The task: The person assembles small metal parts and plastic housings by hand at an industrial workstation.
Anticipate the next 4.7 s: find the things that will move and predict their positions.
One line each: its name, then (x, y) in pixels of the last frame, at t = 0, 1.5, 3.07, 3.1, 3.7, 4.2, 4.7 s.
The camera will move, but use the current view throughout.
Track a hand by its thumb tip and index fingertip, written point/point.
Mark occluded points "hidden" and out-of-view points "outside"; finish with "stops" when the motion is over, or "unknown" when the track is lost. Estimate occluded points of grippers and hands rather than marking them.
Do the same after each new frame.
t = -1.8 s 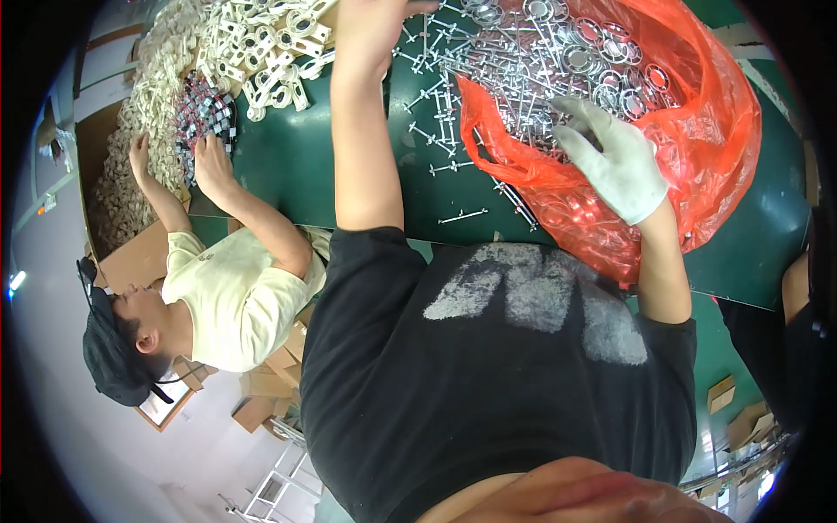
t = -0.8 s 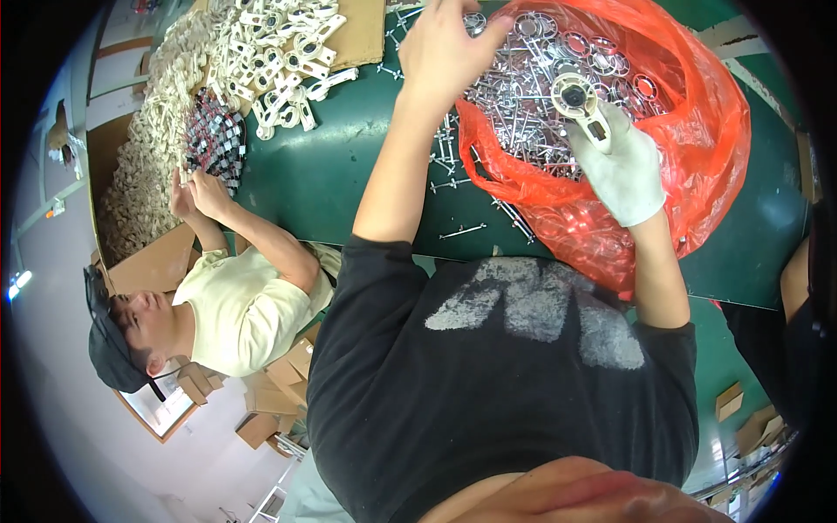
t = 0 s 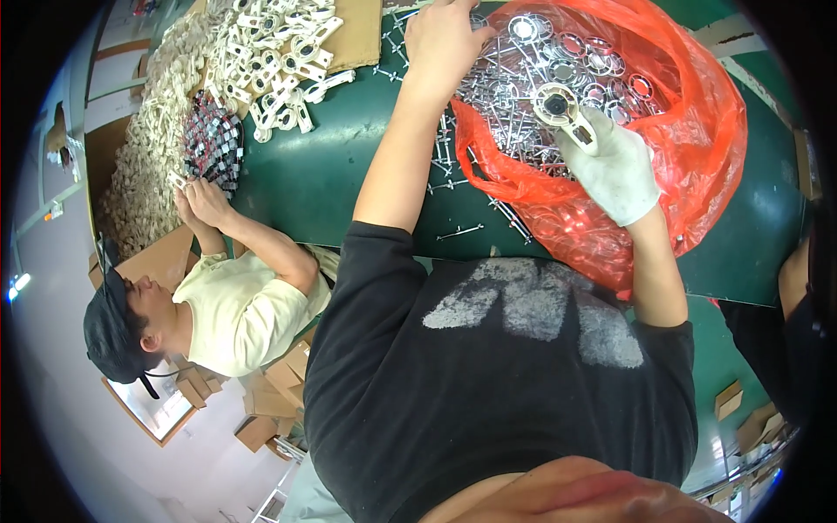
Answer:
round chrome cover: (476, 22) (552, 118) hidden hidden hidden hidden hidden
left hand: (493, 27)/(470, 2) (550, 141)/(558, 111) outside outside (369, 84)/(335, 70) outside (319, 31)/(299, 19)
right hand: (558, 137)/(564, 115) (559, 154)/(553, 134) (557, 147)/(555, 123) (558, 147)/(555, 125) (563, 147)/(557, 127) (571, 145)/(565, 130) (564, 135)/(561, 119)

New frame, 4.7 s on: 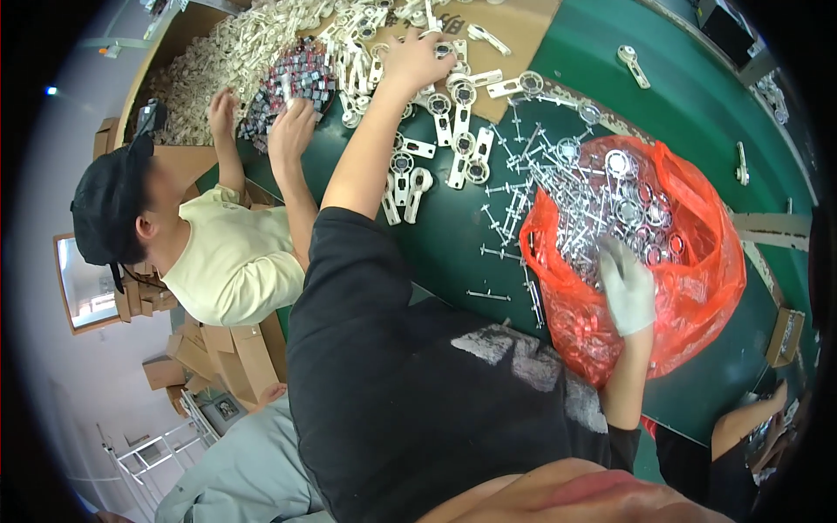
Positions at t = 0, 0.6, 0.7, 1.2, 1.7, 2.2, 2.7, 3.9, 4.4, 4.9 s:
white plastic housing: (517, 86) (520, 78) (531, 78) (621, 224) (619, 242) (605, 251) (610, 259) (607, 269) hidden hidden
round chrome cover: (568, 150) (568, 150) (568, 150) (568, 150) (570, 146) (611, 238) (610, 248) (612, 276) hidden hidden
left hand: (453, 59)/(440, 37) (529, 81)/(517, 55) (537, 85)/(544, 65) (637, 243)/(612, 218) (567, 146)/(573, 122) (590, 230)/(616, 237) (594, 259)/(621, 243) (609, 280)/(621, 263) (567, 84)/(571, 70) (485, 162)/(480, 144)
right hand: (604, 256)/(606, 242) (601, 253)/(604, 237) (603, 253)/(604, 238) (603, 257)/(627, 231) (610, 255)/(622, 240) (605, 260)/(612, 248) (606, 263)/(613, 245) (583, 273)/(592, 259) (600, 259)/(609, 235) (596, 260)/(599, 240)

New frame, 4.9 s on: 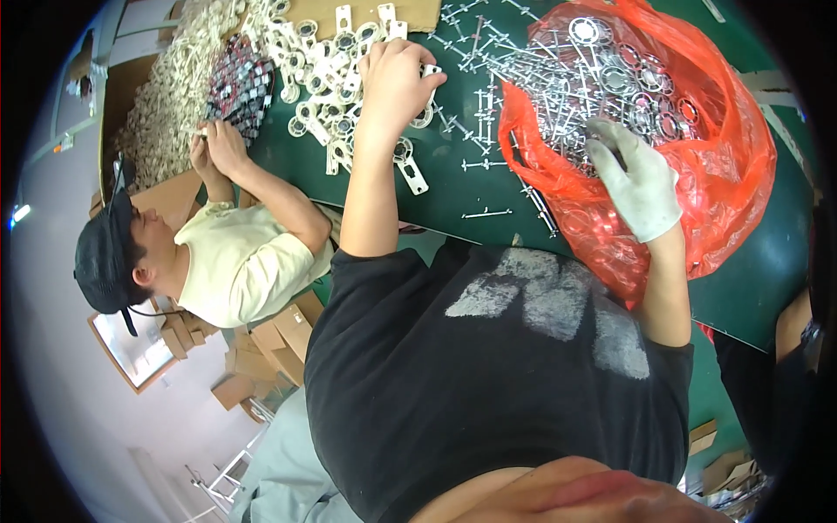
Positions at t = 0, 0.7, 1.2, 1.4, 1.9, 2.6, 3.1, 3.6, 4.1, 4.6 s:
white plastic housing: (429, 73) (645, 127) (637, 124) (638, 124) (624, 128) (615, 143) (590, 147) (582, 145) outside hidden
round chrome cover: outside outside outside outside (603, 112) (604, 126) (600, 143) (558, 41) outside hidden
left hand: (441, 78)/(429, 62) (629, 195)/(650, 195) (538, 2)/outside (537, 3)/outside (595, 139)/(613, 99) (608, 156)/(615, 112) (588, 175)/(595, 131) (593, 158)/(598, 131) outside (396, 139)/(363, 138)
right hand: (596, 146)/(594, 123) (655, 131)/(614, 115) (633, 133)/(636, 99) (632, 134)/(636, 101) (619, 137)/(626, 119) (607, 154)/(619, 126) (574, 162)/(575, 179) (560, 159)/(569, 149) (594, 142)/(600, 116) (593, 151)/(590, 131)

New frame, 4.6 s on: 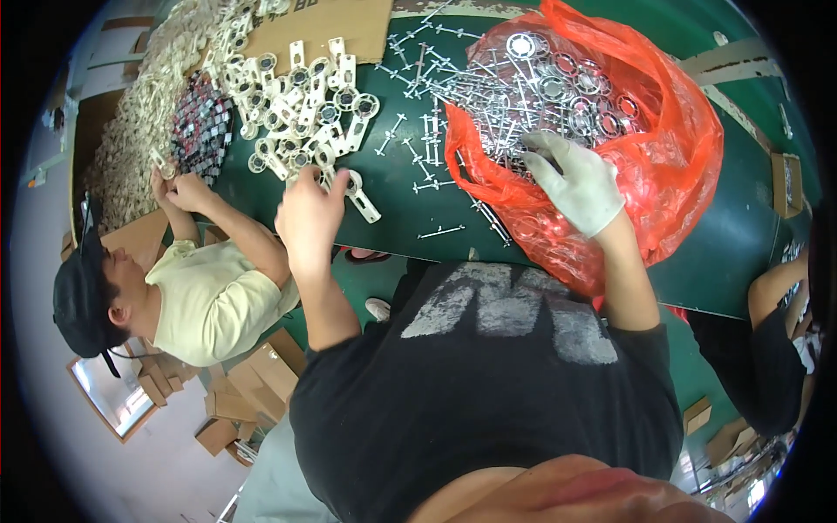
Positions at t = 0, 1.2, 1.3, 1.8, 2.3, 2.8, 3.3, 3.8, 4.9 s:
white plastic housing: hidden (609, 106) (621, 99) (621, 117) (566, 141) (561, 149) (563, 152) (570, 159) outside
round chrome cover: hidden hidden hidden (544, 91) (554, 129) (543, 142) (546, 142) (562, 157) outside
left hand: (346, 174)/(316, 176) (556, 88)/(569, 82) (531, 73)/(530, 53) (552, 115)/(547, 78) (552, 151)/(564, 107) (539, 167)/(564, 122) (540, 164)/(556, 115) (545, 166)/(577, 137) outside
right hand: (533, 161)/(528, 143) (619, 120)/(602, 92) (640, 116)/(615, 87) (605, 138)/(615, 93) (554, 156)/(556, 116) (552, 157)/(557, 122) (551, 160)/(556, 125) (561, 169)/(555, 162) (518, 153)/(512, 139)

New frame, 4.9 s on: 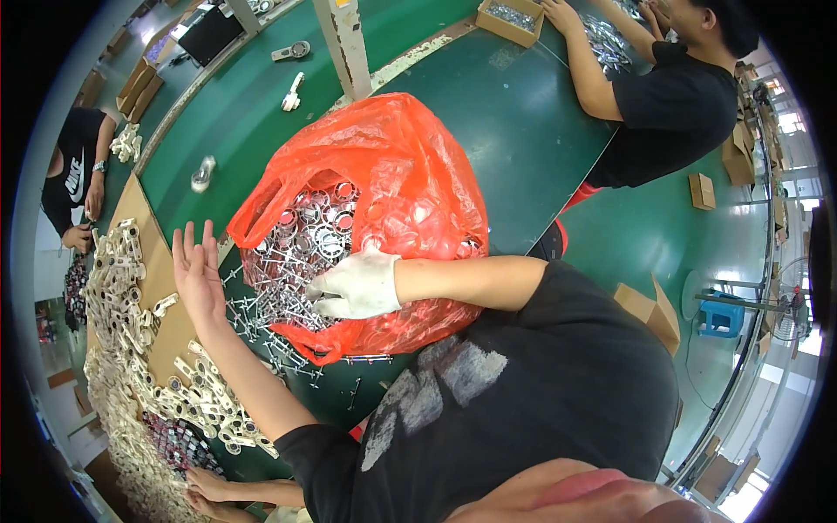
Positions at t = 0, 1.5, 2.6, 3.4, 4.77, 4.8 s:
white plastic housing: hidden (323, 213) (336, 268) (340, 275) (275, 248) (242, 247)
round chrome cover: hidden hidden (313, 271) (331, 280) (251, 255) (221, 263)
left hand: (192, 244)/(181, 231) (302, 254)/(285, 238) (328, 281)/(317, 253) (342, 296)/(306, 266) (242, 276)/(245, 266) (211, 273)/(219, 268)
right hand: (320, 311)/(317, 299) (338, 217)/(316, 199) (340, 278)/(327, 255) (342, 285)/(330, 265) (327, 298)/(321, 276) (323, 297)/(316, 274)

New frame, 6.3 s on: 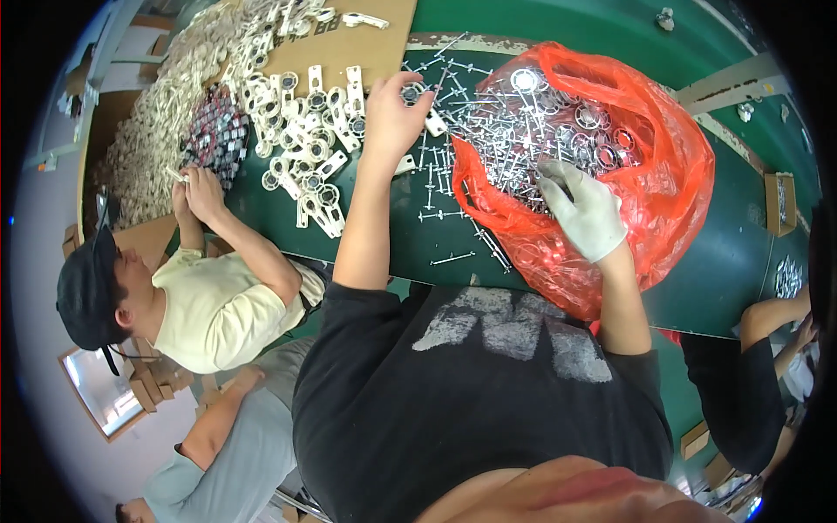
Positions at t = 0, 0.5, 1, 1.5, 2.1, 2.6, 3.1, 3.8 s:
white plastic housing: (421, 105) (588, 150) (591, 145) (571, 165) (568, 179) (564, 183) hidden hidden
white plastic housing: (400, 166) (400, 166) (400, 166) (400, 166) (400, 166) (400, 166) (400, 166) (424, 158)
round chrome cover: (524, 80) (528, 79) (524, 81) (550, 148) (551, 168) (554, 191) hidden hidden
left hand: (430, 94)/(416, 81) (542, 83)/(525, 61) (534, 93)/(520, 72) (539, 145)/(549, 129) (544, 189)/(562, 147) (568, 199)/(578, 172) (430, 21)/(443, 18) (410, 173)/(397, 138)
right hand: (546, 182)/(543, 166) (569, 165)/(581, 151) (576, 162)/(585, 153) (562, 180)/(569, 162) (551, 193)/(554, 183) (538, 198)/(549, 188) (547, 185)/(552, 157) (534, 196)/(534, 168)

